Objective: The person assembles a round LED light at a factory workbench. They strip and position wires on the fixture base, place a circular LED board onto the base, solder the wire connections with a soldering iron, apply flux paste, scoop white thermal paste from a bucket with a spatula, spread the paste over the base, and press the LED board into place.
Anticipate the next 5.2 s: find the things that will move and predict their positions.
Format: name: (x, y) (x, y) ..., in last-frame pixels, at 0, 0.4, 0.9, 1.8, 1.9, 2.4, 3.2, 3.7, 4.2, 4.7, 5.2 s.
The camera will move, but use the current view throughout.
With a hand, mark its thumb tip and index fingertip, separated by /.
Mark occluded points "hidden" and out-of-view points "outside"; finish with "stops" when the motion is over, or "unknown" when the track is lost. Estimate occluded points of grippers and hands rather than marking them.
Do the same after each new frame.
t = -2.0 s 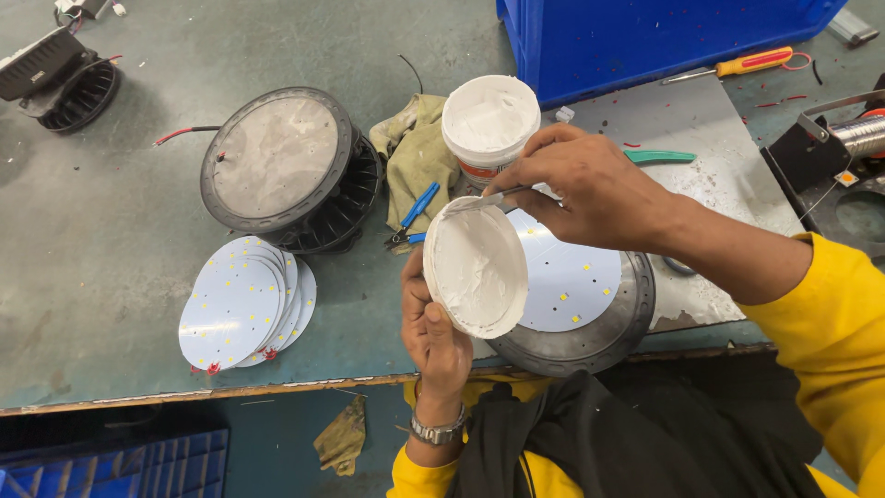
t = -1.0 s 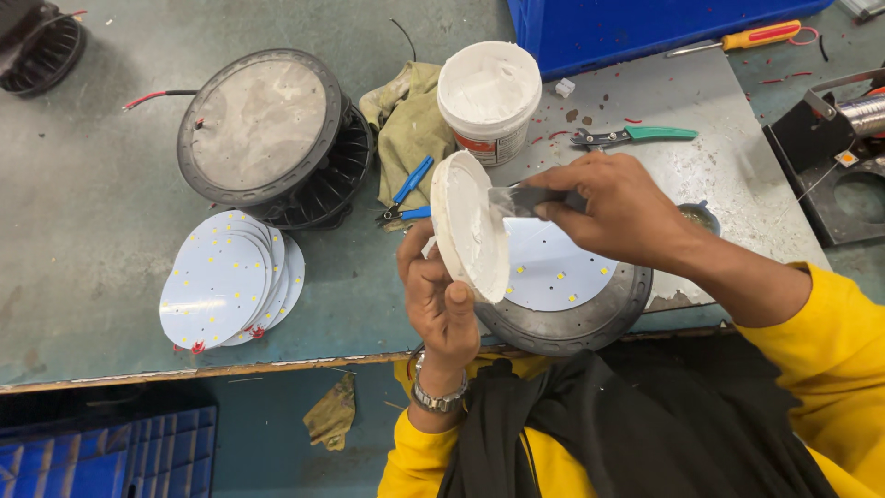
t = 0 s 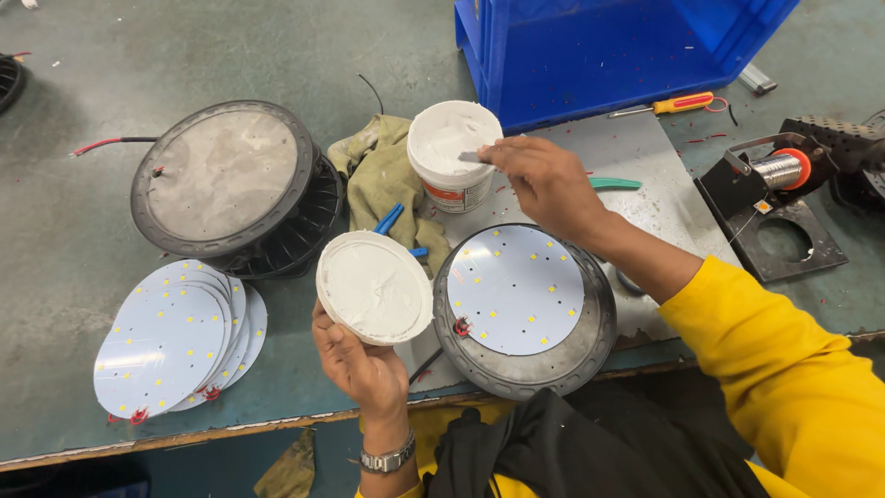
white round bucket lid: (375, 288) (386, 284) (420, 314) (434, 309) (434, 307) (427, 303) (433, 295) (423, 285) (406, 295) (431, 293) (436, 286)
flat metal scraper: (477, 156) (487, 185) (526, 224) (452, 246) (454, 247) (475, 260) (478, 245) (491, 281) (486, 307) (467, 249) (470, 253)
left hand: (334, 330)/(349, 307) (333, 320)/(350, 294) (346, 347)/(374, 315) (371, 340)/(396, 324) (372, 337)/(398, 324) (373, 335)/(393, 319) (400, 354)/(416, 332) (415, 360)/(419, 334) (396, 364)/(400, 339) (405, 356)/(414, 326) (429, 349)/(433, 322)
right hand: (512, 173)/(485, 156) (524, 207)/(486, 194) (547, 227)/(539, 212) (494, 259)/(466, 240) (499, 259)/(471, 240) (511, 270)/(485, 250) (507, 259)/(484, 229) (502, 284)/(480, 256) (498, 302)/(473, 279) (487, 258)/(480, 242) (470, 266)/(468, 251)

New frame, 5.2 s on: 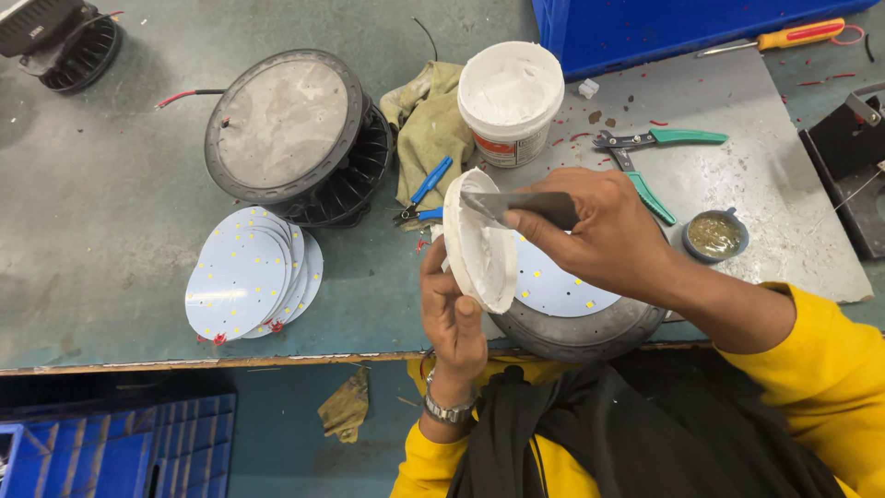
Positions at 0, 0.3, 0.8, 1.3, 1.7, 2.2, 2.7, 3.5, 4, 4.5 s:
white round bucket lid: (478, 242) (475, 237) (480, 237) (494, 233) (485, 220) (496, 226) (492, 205) (492, 212) (676, 143) (680, 125)
flat metal scraper: (514, 209) (471, 248) (507, 286) (510, 201) (500, 241) (541, 162) (547, 192) (597, 141) outside outside
left hand: (467, 303)/(474, 278) (452, 295)/(464, 273) (439, 281)/(458, 267) (447, 278)/(464, 260) (449, 273)/(463, 258) (447, 274)/(468, 255) (476, 266)/(477, 241) (437, 244)/(454, 222) (611, 85)/(623, 92) unknown
right hand: (513, 223)/(513, 207) (510, 265)/(491, 245) (540, 292)/(505, 284) (544, 208)/(525, 197) (543, 258)/(524, 246) (554, 182)/(545, 160) (548, 204)/(540, 189) (615, 138)/(603, 129) outside outside

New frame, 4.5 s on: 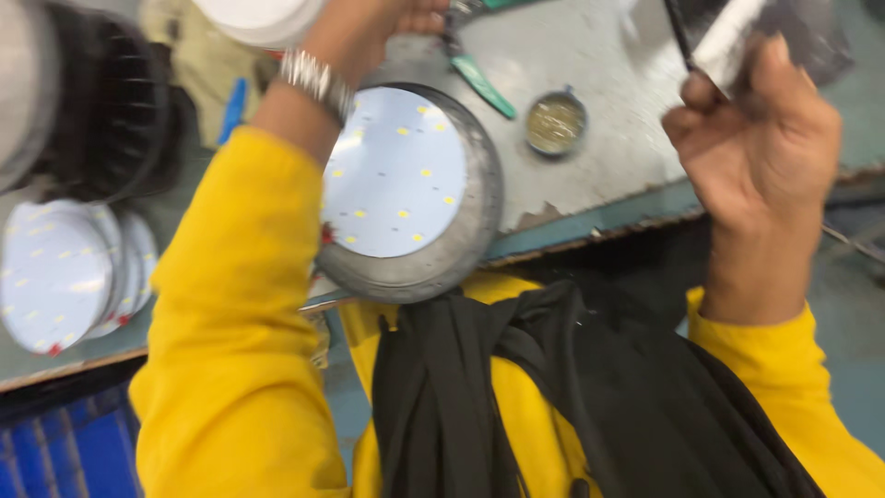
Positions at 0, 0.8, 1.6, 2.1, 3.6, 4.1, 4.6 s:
flat metal scraper: (767, 41) (645, 59) (406, 146) (451, 193) hidden hidden hidden
round LED board: (393, 172) (344, 152) (206, 209) (204, 218) (237, 193) (232, 197) (229, 198)
right hand: (771, 66)/(755, 82) (671, 69)/(661, 73) (453, 155)/(406, 144) (510, 190)/(440, 190) unknown

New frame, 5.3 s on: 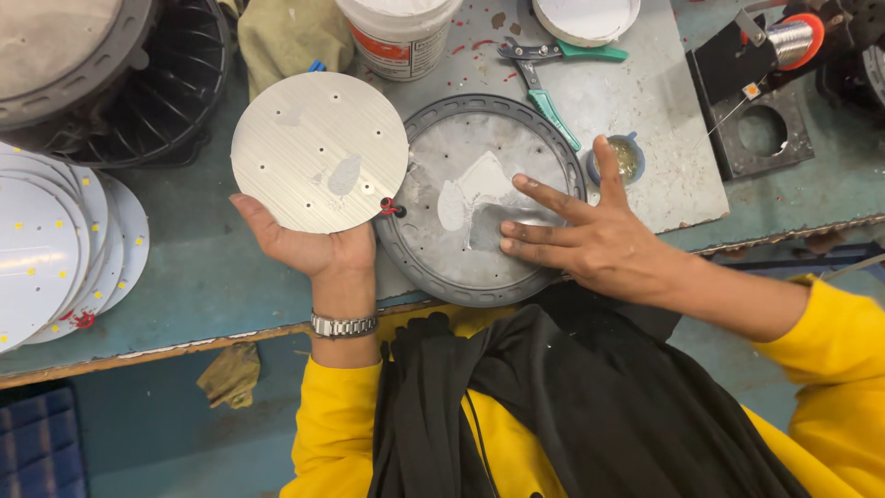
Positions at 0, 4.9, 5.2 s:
flat metal scraper: (503, 228) hidden (526, 159)

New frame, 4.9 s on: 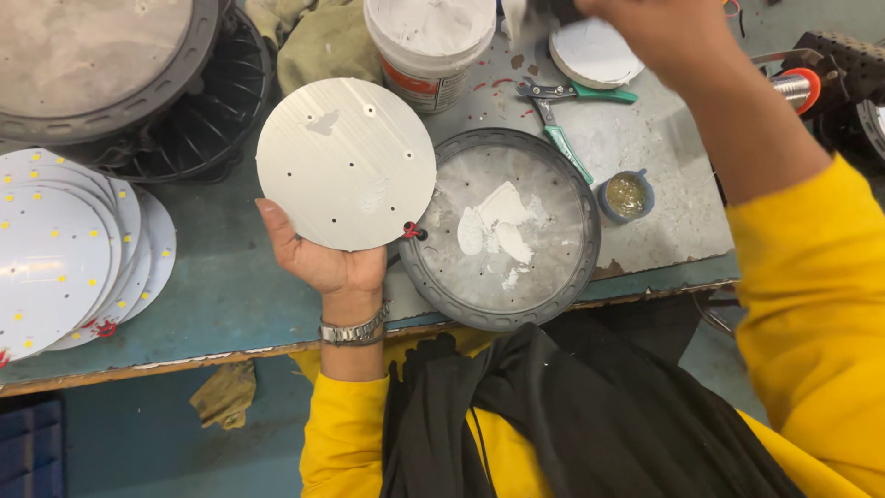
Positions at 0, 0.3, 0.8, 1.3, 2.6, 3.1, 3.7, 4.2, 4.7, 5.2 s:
flat metal scraper: hidden (543, 191) (569, 235) (613, 251) (510, 167) (486, 195) (483, 142) (493, 106) (445, 132) (451, 217)
round LED board: (346, 163) (346, 164) (343, 165) (353, 166) (308, 208) stops
left hand: (260, 202)/(291, 144) (261, 204)/(292, 145) (260, 206)/(289, 146) (271, 202)/(301, 142) (237, 265)/(259, 195) (240, 268)/(262, 197) (240, 266)/(260, 195) (244, 268)/(266, 196) stops

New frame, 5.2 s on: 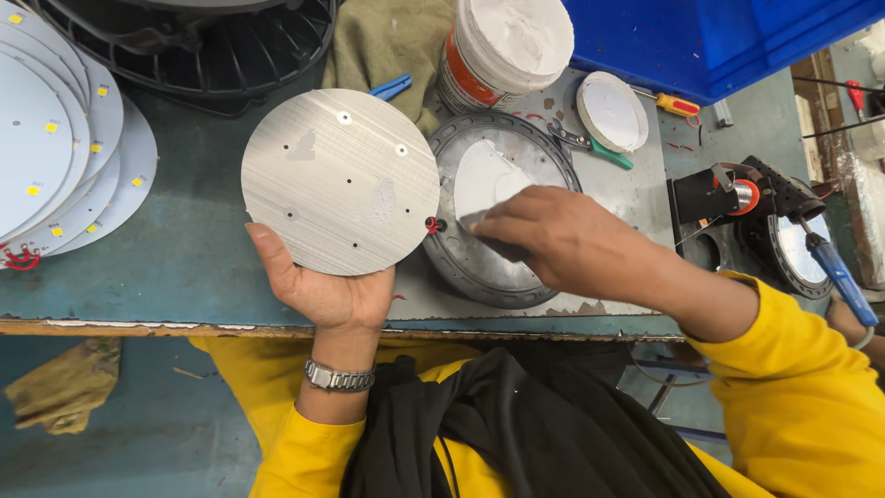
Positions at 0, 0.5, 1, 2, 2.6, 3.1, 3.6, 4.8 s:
flat metal scraper: (487, 231) (524, 221) (480, 189) (523, 204) (509, 163) (542, 185) (494, 161) (539, 266)
left hand: (251, 229)/(287, 162) (246, 226)/(279, 157) (248, 228)/(280, 161) (244, 228)/(276, 163) (243, 230)/(278, 175) (241, 229)/(275, 170) (247, 226)/(280, 167) (232, 231)/(267, 164)
right hand: (525, 246)/(477, 226) (561, 234)/(528, 226) (496, 200)/(474, 185) (568, 207)/(523, 210) (547, 165)/(506, 163) (585, 188)/(538, 184) (534, 162)/(493, 164) (572, 286)/(544, 254)

